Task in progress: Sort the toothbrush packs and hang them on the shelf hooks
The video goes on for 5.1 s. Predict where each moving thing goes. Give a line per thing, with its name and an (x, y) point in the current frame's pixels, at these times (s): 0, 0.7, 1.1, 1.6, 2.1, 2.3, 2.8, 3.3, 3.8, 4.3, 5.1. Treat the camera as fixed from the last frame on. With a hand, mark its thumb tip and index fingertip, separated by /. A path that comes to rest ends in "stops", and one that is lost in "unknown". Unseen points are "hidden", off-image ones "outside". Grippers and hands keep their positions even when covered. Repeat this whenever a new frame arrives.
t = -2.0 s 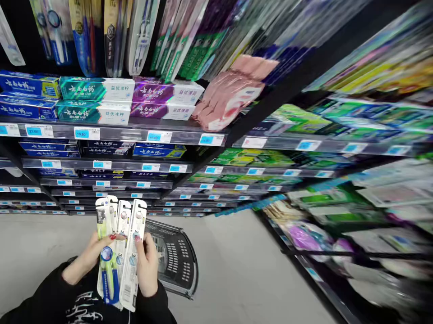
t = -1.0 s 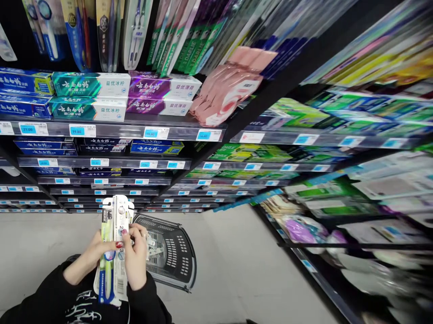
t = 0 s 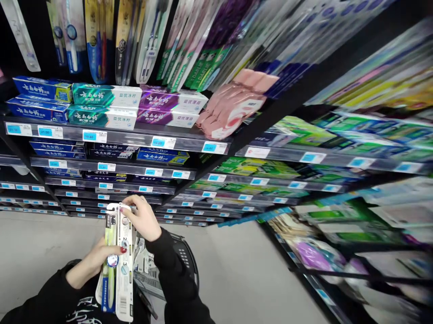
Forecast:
green toothbrush pack: (110, 261) (114, 257) (113, 256) (135, 237) (139, 246) (125, 250) (123, 244) (142, 237) (151, 245) (137, 246) (135, 231)
pink toothbrush pack: (124, 263) (130, 262) (129, 259) (126, 270) (124, 249) (123, 247) (121, 245) (119, 242) (118, 248) (119, 254) (127, 266)
green toothbrush pack: hidden hidden hidden hidden (111, 243) (111, 242) (108, 239) (108, 238) (109, 242) (109, 249) (120, 257)
left hand: (125, 249)/(128, 235) (123, 246)/(135, 246) (121, 239)/(134, 243) (113, 225)/(129, 238) (123, 233)/(129, 234) (128, 241)/(129, 237) (126, 237)/(128, 233) (122, 234)/(123, 229) (120, 238)/(109, 202) (120, 248)/(127, 229) (122, 245)/(124, 232)
right hand: (121, 208)/(121, 206) (143, 212)/(141, 217) (141, 212)/(141, 210) (141, 220)/(137, 217) (141, 220)/(141, 217) (132, 223)/(130, 217) (129, 232)/(129, 233) (145, 227)/(144, 233) (158, 225)/(140, 226) (142, 226)/(134, 231) (143, 238)/(141, 229)

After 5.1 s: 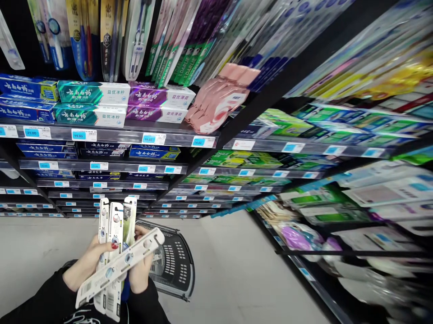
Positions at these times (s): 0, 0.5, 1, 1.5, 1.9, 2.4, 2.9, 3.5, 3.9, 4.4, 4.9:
green toothbrush pack: (129, 229) (126, 243) (126, 243) (128, 244) (128, 245) (130, 246) (129, 253) (127, 266) (127, 272) (121, 260) (123, 256)
pink toothbrush pack: (122, 265) (120, 274) (144, 254) (132, 260) (135, 259) (139, 253) (139, 255) (140, 266) (141, 272) (134, 258) (132, 248)
green toothbrush pack: (115, 257) (116, 259) (113, 253) (114, 255) (114, 255) (117, 257) (118, 259) (119, 260) (117, 258) (158, 264) (143, 254)
pink toothbrush pack: (103, 248) (103, 250) (100, 243) (101, 248) (101, 249) (104, 251) (104, 255) (106, 258) (105, 258) (106, 258) (107, 253)
left hand: (117, 245)/(118, 232) (117, 242)/(118, 228) (117, 240)/(119, 228) (119, 242)/(122, 229) (118, 242)/(123, 228) (118, 248)/(122, 227) (117, 254)/(123, 229) (118, 261)/(127, 233) (118, 258)/(126, 235) (121, 253)/(129, 236) (124, 249)/(131, 234)
right hand: (137, 237)/(135, 227) (132, 268)/(130, 262) (147, 224)/(144, 220) (133, 228)/(133, 217) (133, 230)/(133, 224) (143, 224)/(141, 220) (135, 223)/(132, 215) (131, 227)/(127, 222) (125, 243)/(125, 242) (166, 233)/(156, 225) (143, 231)/(141, 227)

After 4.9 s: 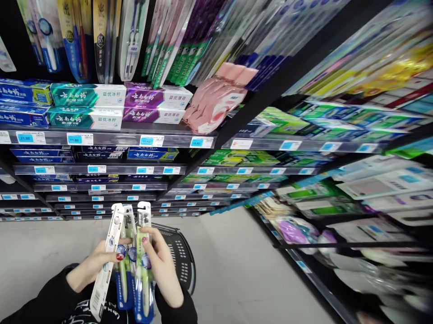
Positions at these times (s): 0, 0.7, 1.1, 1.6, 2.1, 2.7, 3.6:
green toothbrush pack: (123, 264) (120, 267) hidden hidden hidden hidden (106, 248)
pink toothbrush pack: (133, 255) (139, 280) (139, 276) (140, 276) hidden hidden (119, 249)
green toothbrush pack: (143, 262) (128, 265) (130, 271) (131, 271) hidden hidden (110, 249)
pink toothbrush pack: (107, 262) (109, 259) (110, 263) (110, 265) (122, 258) (122, 262) (152, 262)
left hand: (124, 257)/(131, 240) (127, 254)/(132, 238) (130, 260)/(130, 250) (111, 233)/(123, 255) unknown
right hand: (143, 237)/(140, 233) (138, 230)/(139, 221) (122, 210)/(117, 209) (133, 216)/(123, 219) (121, 217)/(123, 221) (135, 214)/(132, 216) (161, 250)/(144, 237)

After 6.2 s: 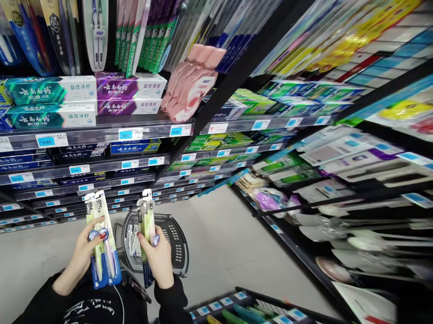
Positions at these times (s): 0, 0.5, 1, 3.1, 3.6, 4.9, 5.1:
green toothbrush pack: (94, 241) (90, 241) (90, 241) (126, 250) (111, 247) (104, 246) (104, 244)
pink toothbrush pack: (108, 238) (103, 236) (103, 237) (120, 249) (115, 237) hidden hidden
green toothbrush pack: (144, 243) (134, 246) hidden hidden hidden hidden hidden
left hand: (103, 234)/(104, 219) (102, 234)/(103, 227) (99, 233)/(86, 212) (97, 236)/(101, 219) (109, 240)/(114, 228) (106, 232)/(110, 226) (105, 231)/(110, 226)

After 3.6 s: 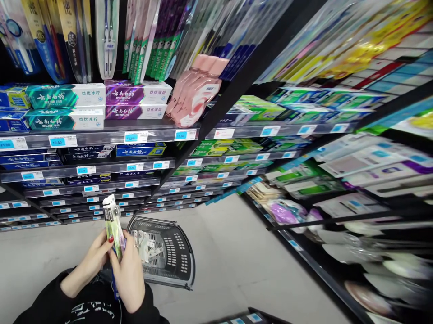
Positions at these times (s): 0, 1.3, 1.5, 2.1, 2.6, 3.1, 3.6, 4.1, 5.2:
green toothbrush pack: (114, 245) (108, 244) (108, 242) (144, 238) (139, 233) (141, 239) (129, 239) (126, 240) (111, 238)
pink toothbrush pack: (118, 236) hidden hidden (105, 238) (99, 239) (100, 235) (109, 237) (110, 237) (115, 239)
left hand: (113, 237)/(117, 226) (110, 230)/(114, 225) (109, 229)/(114, 225) (104, 226)/(110, 221) (110, 236)/(102, 214) (105, 227)/(108, 216) (112, 229)/(114, 221) (113, 230)/(113, 220) (116, 232)/(120, 225)
right hand: (116, 247)/(121, 230) (108, 258)/(116, 237) (108, 256)/(112, 233) (146, 237)/(133, 229) (139, 239)/(143, 228) (142, 239)/(137, 230) (130, 237)/(121, 240) (124, 237)/(120, 231) (121, 238)/(121, 243)

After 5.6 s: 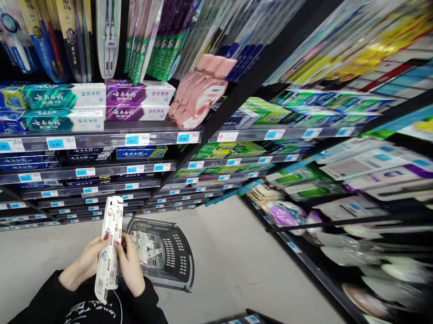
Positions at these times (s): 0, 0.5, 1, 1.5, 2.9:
pink toothbrush pack: (116, 245) (122, 246) (122, 249) (112, 255) (128, 253)
left hand: (111, 237)/(115, 234) (113, 233)/(115, 230) (111, 230)/(114, 227) (120, 244)/(119, 232) (116, 241)/(112, 220)
right hand: (117, 241)/(115, 237) (126, 240)/(127, 248) (129, 243)/(130, 252) (120, 244)/(120, 252) (132, 239)/(118, 239)

